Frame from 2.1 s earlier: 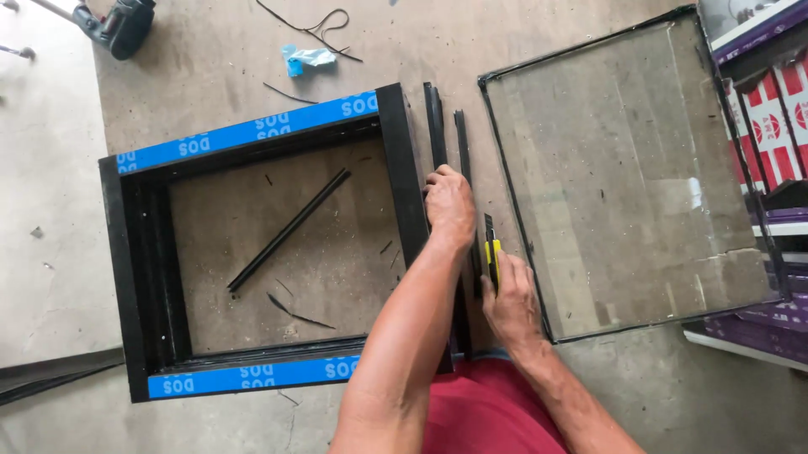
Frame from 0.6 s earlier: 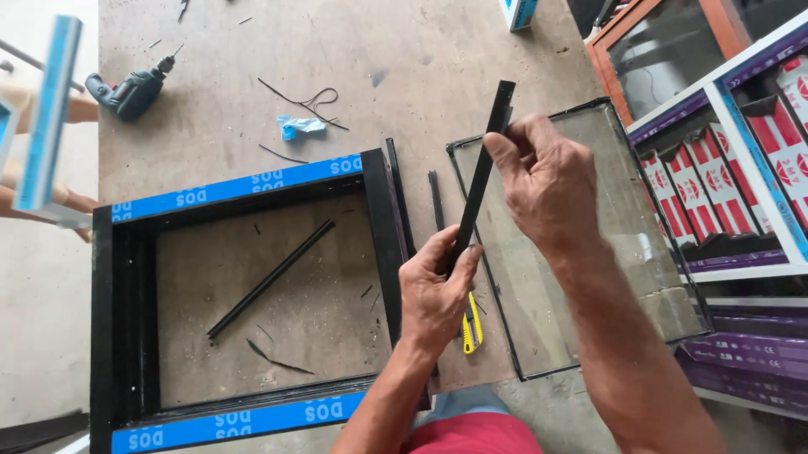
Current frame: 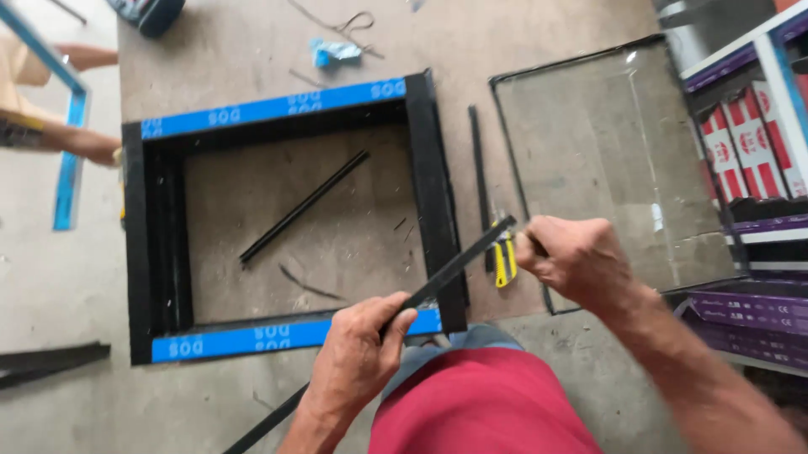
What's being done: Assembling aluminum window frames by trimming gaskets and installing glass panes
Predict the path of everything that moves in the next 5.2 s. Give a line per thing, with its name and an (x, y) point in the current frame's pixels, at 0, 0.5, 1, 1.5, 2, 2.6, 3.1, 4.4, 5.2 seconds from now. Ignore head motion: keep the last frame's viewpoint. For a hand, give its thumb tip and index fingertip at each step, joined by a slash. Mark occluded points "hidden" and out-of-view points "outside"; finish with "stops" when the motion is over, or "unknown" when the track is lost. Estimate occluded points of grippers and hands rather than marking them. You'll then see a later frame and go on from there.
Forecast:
long black glazing strip: (372, 330) (375, 387) (374, 448) (428, 451) (475, 448) (483, 366) (489, 361) (546, 368) (506, 453)
left hand: (413, 312)/(410, 296) (371, 398)/(376, 421) (383, 446)/outside outside outside/(481, 453) (376, 444)/(380, 438) (403, 396)/(394, 384) (348, 421)/(340, 416) (466, 427)/(474, 424)
right hand: (531, 235)/(533, 250) (460, 309)/(447, 271) (448, 357)/(445, 360) (494, 367)/(476, 331) (546, 308)/(535, 303) (581, 299)/(577, 290) (505, 363)/(483, 353) (554, 367)/(544, 389) (416, 398)/(430, 394)

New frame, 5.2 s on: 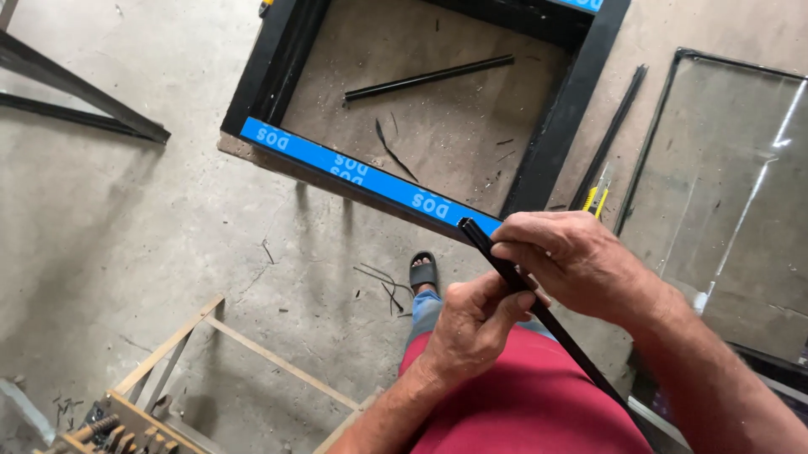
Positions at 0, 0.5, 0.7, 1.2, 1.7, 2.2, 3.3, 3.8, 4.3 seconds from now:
long black glazing strip: (555, 330) (546, 328) (558, 330) (563, 331) (566, 339) (569, 343) (494, 268) (499, 219) (560, 214)
left hand: (528, 295)/(530, 301) (521, 305)/(513, 311) (528, 314)/(530, 317) (516, 285)/(522, 285) (527, 301)/(527, 308) (523, 306)/(530, 304) (411, 212)/(421, 204) (407, 140)/(427, 142) (453, 93)/(475, 108)
right hand: (498, 249)/(509, 254) (496, 247)/(512, 262) (508, 265)/(526, 273) (525, 261)/(519, 255) (498, 270)/(515, 275) (557, 307)/(554, 302) (581, 345)/(560, 336) (588, 329)/(570, 324) (646, 347)/(616, 326)

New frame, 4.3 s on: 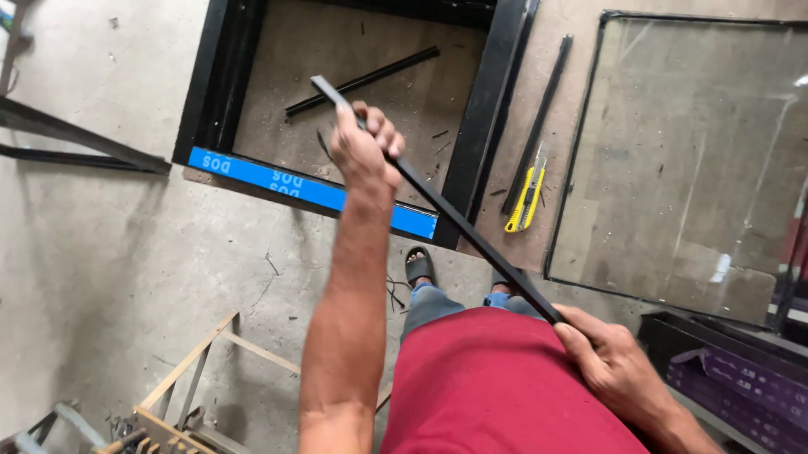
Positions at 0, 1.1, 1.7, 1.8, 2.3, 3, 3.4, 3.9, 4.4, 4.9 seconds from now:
long black glazing strip: (444, 208) (555, 112) (515, 73) (516, 72) (520, 109) stops
long black glazing strip: hidden (506, 106) (506, 98) (509, 97) (552, 130) (633, 126) (621, 115) (513, 106) (520, 108) (515, 117)
left hand: (345, 102)/(369, 114) (546, 149)/(546, 139) (506, 94)/(503, 82) (504, 106)/(502, 85) (514, 156)/(512, 121) (607, 173)/(618, 162) (577, 190)/(579, 174) (505, 144)/(517, 151) (499, 157)/(516, 159) (485, 179)/(486, 161)
right hand: (562, 329)/(539, 310) (531, 237)/(518, 247) (485, 185)/(492, 189) (489, 189)/(493, 193) (548, 199)/(534, 210) (621, 201)/(621, 205) (584, 166)/(591, 191) (496, 262)/(513, 270) (532, 134)/(533, 112) (515, 139)/(516, 153)

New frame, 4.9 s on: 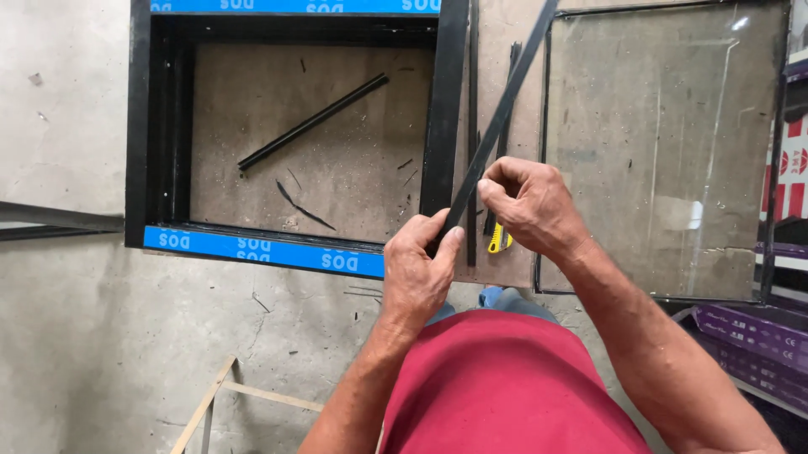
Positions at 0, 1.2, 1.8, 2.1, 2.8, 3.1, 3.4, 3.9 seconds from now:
long black glazing strip: (477, 170) (469, 276) (468, 310) (462, 305) (431, 321) (427, 324) (435, 331) (422, 333)
left hand: (458, 231)/(456, 210) (456, 300)/(478, 282) (450, 352)/(460, 334) (446, 350)/(458, 326) (443, 320)/(453, 306) (448, 310)/(450, 291) (450, 317)/(453, 300) (441, 319)/(440, 302)
right hand: (481, 183)/(484, 195) (458, 286)/(454, 288) (570, 128)/(570, 135) (573, 115)/(577, 131) (514, 186)/(498, 174) (521, 193)/(519, 192) (560, 173)/(553, 181) (492, 197)/(514, 227)

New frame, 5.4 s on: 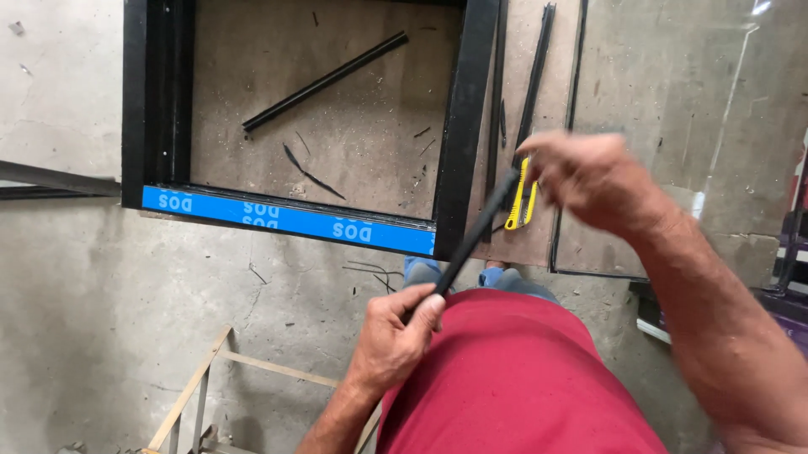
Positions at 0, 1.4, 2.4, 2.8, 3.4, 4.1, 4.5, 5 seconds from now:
long black glazing strip: (436, 299) (432, 109) (453, 108) (460, 106) (440, 115) (388, 114) (262, 119) (249, 127)
left hand: (438, 295)/(441, 321) (436, 112)/(470, 128) (478, 161)/(494, 154) (473, 127)/(491, 122) (435, 95)/(449, 95) (375, 105)/(396, 90) (281, 129)/(302, 108) (245, 127)/(272, 106)
right hand: (542, 151)/(526, 149) (506, 251)/(514, 266) (507, 254)/(517, 263) (513, 250)/(521, 260) (530, 257)/(503, 265) (533, 274)/(506, 257) (553, 257)/(536, 266) (499, 254)/(499, 259)

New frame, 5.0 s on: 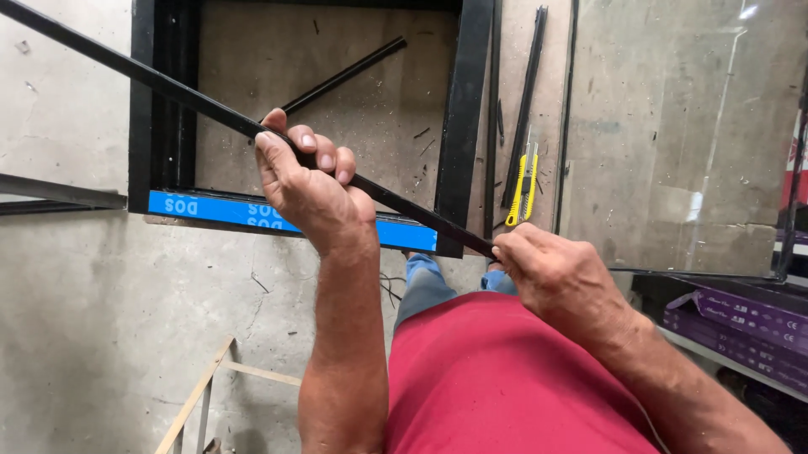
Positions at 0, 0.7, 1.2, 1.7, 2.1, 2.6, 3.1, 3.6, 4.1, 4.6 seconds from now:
long black glazing strip: (259, 132) (435, 87) (493, 89) (492, 113) (492, 113) (492, 113) (492, 113) hidden hidden hidden
shorter black glazing strip: (524, 107) (524, 107) (524, 107) (535, 81) (600, 77) (585, 181) (474, 214) (408, 231) (447, 254) (447, 260)
left hand: (255, 132)/(280, 113) (443, 83)/(466, 81) (497, 158)/(487, 135) (496, 166)/(485, 145) (561, 139)/(560, 134) (537, 236)/(535, 220) (457, 262)/(460, 251) (414, 242)/(424, 263) (438, 282)/(450, 295) (435, 275)/(466, 286)
right hand: (499, 249)/(500, 254) (495, 240)/(491, 228) (550, 156)/(548, 155) (524, 97)/(531, 107) (567, 120)/(565, 124) (710, 55)/(698, 85) (551, 87)/(562, 116) (468, 269)/(465, 266) (526, 143)/(522, 119) (490, 185)/(505, 219)

